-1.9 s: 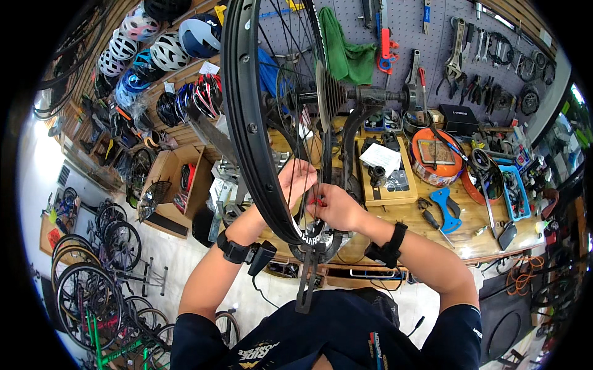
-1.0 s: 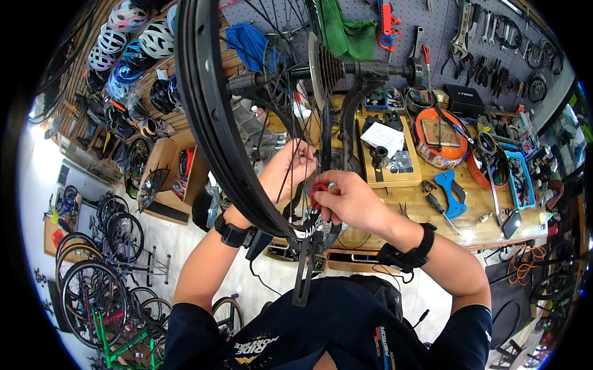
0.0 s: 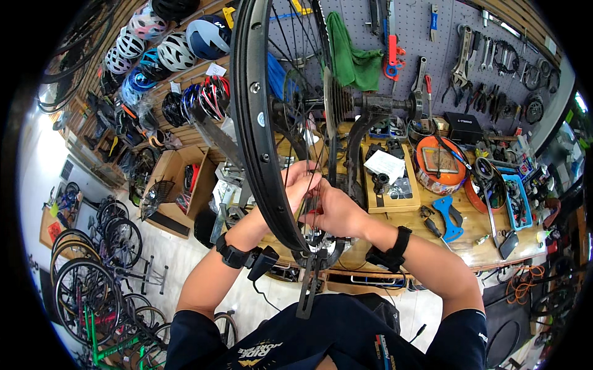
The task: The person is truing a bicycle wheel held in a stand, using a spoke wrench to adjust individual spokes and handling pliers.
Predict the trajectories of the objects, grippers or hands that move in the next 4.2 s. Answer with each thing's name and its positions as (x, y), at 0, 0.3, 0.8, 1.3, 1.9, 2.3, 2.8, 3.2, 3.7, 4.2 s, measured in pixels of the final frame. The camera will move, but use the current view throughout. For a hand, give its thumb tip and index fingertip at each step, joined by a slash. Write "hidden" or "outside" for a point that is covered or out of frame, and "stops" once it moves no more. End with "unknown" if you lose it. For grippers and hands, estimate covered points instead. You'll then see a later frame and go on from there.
black bicycle wheel: (285, 111) (288, 113) (291, 114) (287, 109) (294, 110) (299, 108) (294, 108) stops
left hand: (317, 172)/(320, 167) (319, 174)/(321, 171) (317, 166)/(317, 173) (319, 180)/(319, 174) (316, 165)/(318, 168) (319, 169)/(322, 170) (312, 162)/(313, 174) (313, 168)/(319, 171) (319, 185)/(319, 169) (308, 167)/(318, 162)
right hand: (301, 217)/(308, 190) (308, 215)/(313, 200) (317, 220)/(301, 222) (309, 216)/(317, 211) (301, 220)/(311, 225) (305, 218)/(312, 204) (306, 225)/(292, 219) (311, 227)/(309, 226) (311, 216)/(321, 207) (310, 223)/(308, 226)

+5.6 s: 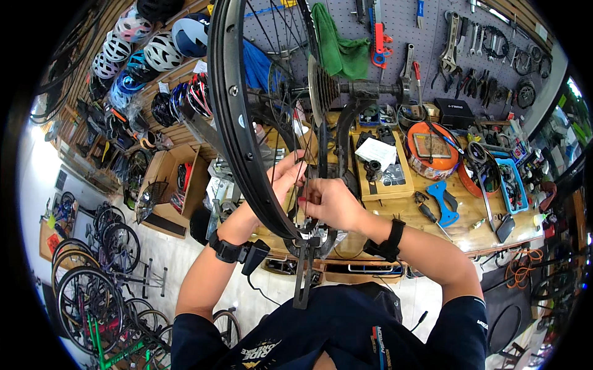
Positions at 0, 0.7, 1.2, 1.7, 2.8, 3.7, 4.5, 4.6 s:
black bicycle wheel: (271, 104) (268, 105) (271, 107) (270, 108) (266, 120) (294, 120) (291, 126) (291, 124)
red spoke wrench: (303, 200) (291, 206) (289, 207) (283, 209) (390, 215) (391, 232) (407, 265) (408, 268)
left hand: (302, 165)/(307, 154) (287, 152)/(302, 159) (288, 153)/(302, 158) (283, 148)/(294, 161) (250, 188)/(258, 174) (319, 248)/(317, 209) (266, 216)/(270, 171) (281, 228)/(284, 176)
right hand: (301, 202)/(309, 200) (288, 204)/(299, 202) (289, 206)/(297, 204) (282, 214)/(290, 212) (392, 197)/(392, 216) (390, 218)/(396, 236) (413, 252)/(412, 270) (415, 255)/(413, 273)

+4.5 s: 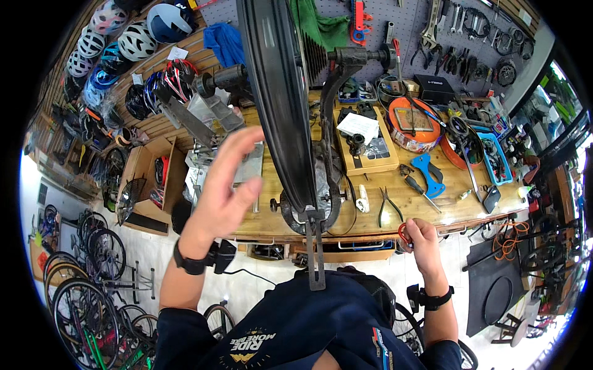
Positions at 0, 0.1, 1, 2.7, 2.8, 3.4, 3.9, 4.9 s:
black bicycle wheel: (283, 83) (282, 84) (278, 84) (245, 87) (243, 87) (243, 87) (249, 81) (249, 83)
red spoke wrench: (404, 233) (405, 236) (406, 233) (377, 186) (377, 186) (344, 179) (321, 171) (310, 179)
left hand: (259, 182)/(260, 135) (276, 195)/(274, 142) (275, 164)/(283, 145) (268, 138)/(268, 130) (276, 145)/(283, 140) (295, 145)/(305, 160) (267, 127)/(302, 160) (302, 148)/(303, 145)
right hand: (409, 219)/(410, 238) (412, 222)/(411, 240) (411, 219)/(412, 237) (383, 181)/(379, 181) (382, 181)/(378, 180) (351, 175)/(346, 172) (325, 170)/(318, 167) (315, 179)/(304, 173)

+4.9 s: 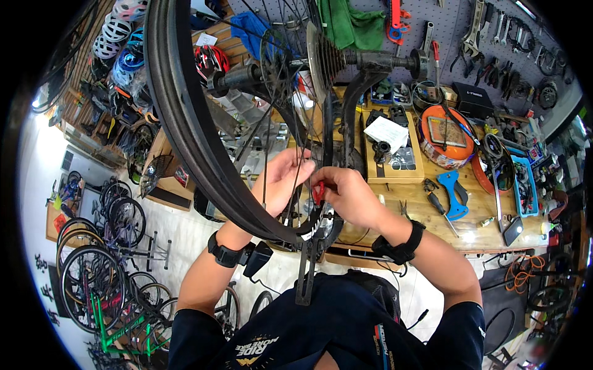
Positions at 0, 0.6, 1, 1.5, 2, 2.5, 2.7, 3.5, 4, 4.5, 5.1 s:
left hand: (308, 163)/(313, 157) (304, 159)/(311, 156) (305, 161)/(311, 156) (306, 162)/(312, 157) (304, 161)/(311, 156) (307, 163)/(312, 157) (308, 163)/(314, 156) (315, 165)/(318, 150) (312, 162)/(317, 150) (309, 158)/(316, 151) (301, 144)/(310, 145)
right hand: (322, 193)/(312, 185) (304, 201)/(310, 193) (305, 197)/(315, 187) (300, 190)/(304, 187) (308, 200)/(313, 201) (306, 193)/(309, 186) (317, 188)/(316, 190) (314, 188)/(318, 193) (300, 196)/(314, 202) (302, 190)/(313, 185) (295, 200)/(315, 203)

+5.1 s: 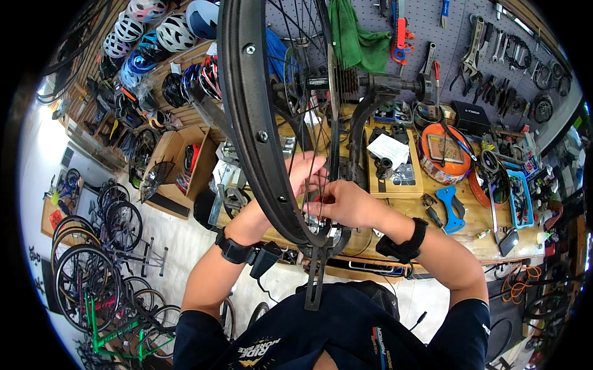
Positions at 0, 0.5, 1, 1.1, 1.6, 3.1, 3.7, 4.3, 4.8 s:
black bicycle wheel: (283, 100) (284, 96) (278, 98) (281, 99) (281, 102) (281, 99) (282, 107) (327, 109) (326, 116)
red spoke wrench: (321, 199) (320, 203) (324, 185) (325, 183) (326, 181) (412, 219) (424, 228) (418, 265) (422, 286)
left hand: (317, 157)/(323, 159) (323, 160)/(328, 162) (317, 159)/(320, 155) (313, 157)/(318, 155) (317, 159)/(316, 149) (301, 152)/(296, 137) (328, 213)/(317, 177) (332, 212)/(329, 172) (315, 203)/(326, 187)
right hand: (308, 209)/(325, 213) (327, 198)/(323, 201) (331, 184)/(336, 181) (331, 182)/(337, 178) (328, 182)/(335, 170) (417, 213)/(418, 219) (427, 223)/(428, 226) (421, 266)/(423, 269) (424, 288)/(425, 290)

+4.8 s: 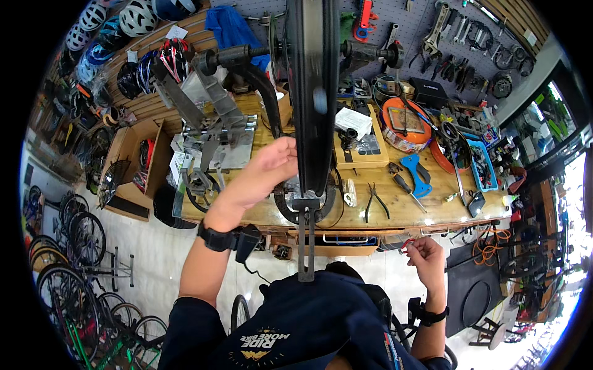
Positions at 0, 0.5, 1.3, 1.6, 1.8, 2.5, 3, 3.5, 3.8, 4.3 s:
black bicycle wheel: (310, 74) (294, 89) (278, 80) (251, 74) (242, 72) (253, 64) (250, 65) (250, 62) (252, 62) (255, 60)
red spoke wrench: (408, 245) (426, 214) (403, 203) (383, 198) (359, 188) (332, 167) (332, 157) (322, 164) (315, 165) (306, 166)
left hand: (302, 161)/(309, 146) (267, 137)/(302, 104) (296, 150)/(300, 136) (300, 141)/(297, 129) (298, 136)/(301, 140) (294, 126)/(304, 129) (304, 141)/(303, 134) (279, 117)/(287, 118) (299, 122)/(293, 114) (303, 124)/(295, 114)
right hand: (410, 246)/(411, 248) (428, 215)/(431, 217) (403, 211)/(409, 208) (384, 205)/(381, 188) (363, 192)/(357, 181) (331, 168)/(329, 164) (325, 162)/(332, 155) (317, 170)/(316, 161) (310, 170)/(308, 165) (304, 168)/(295, 168)

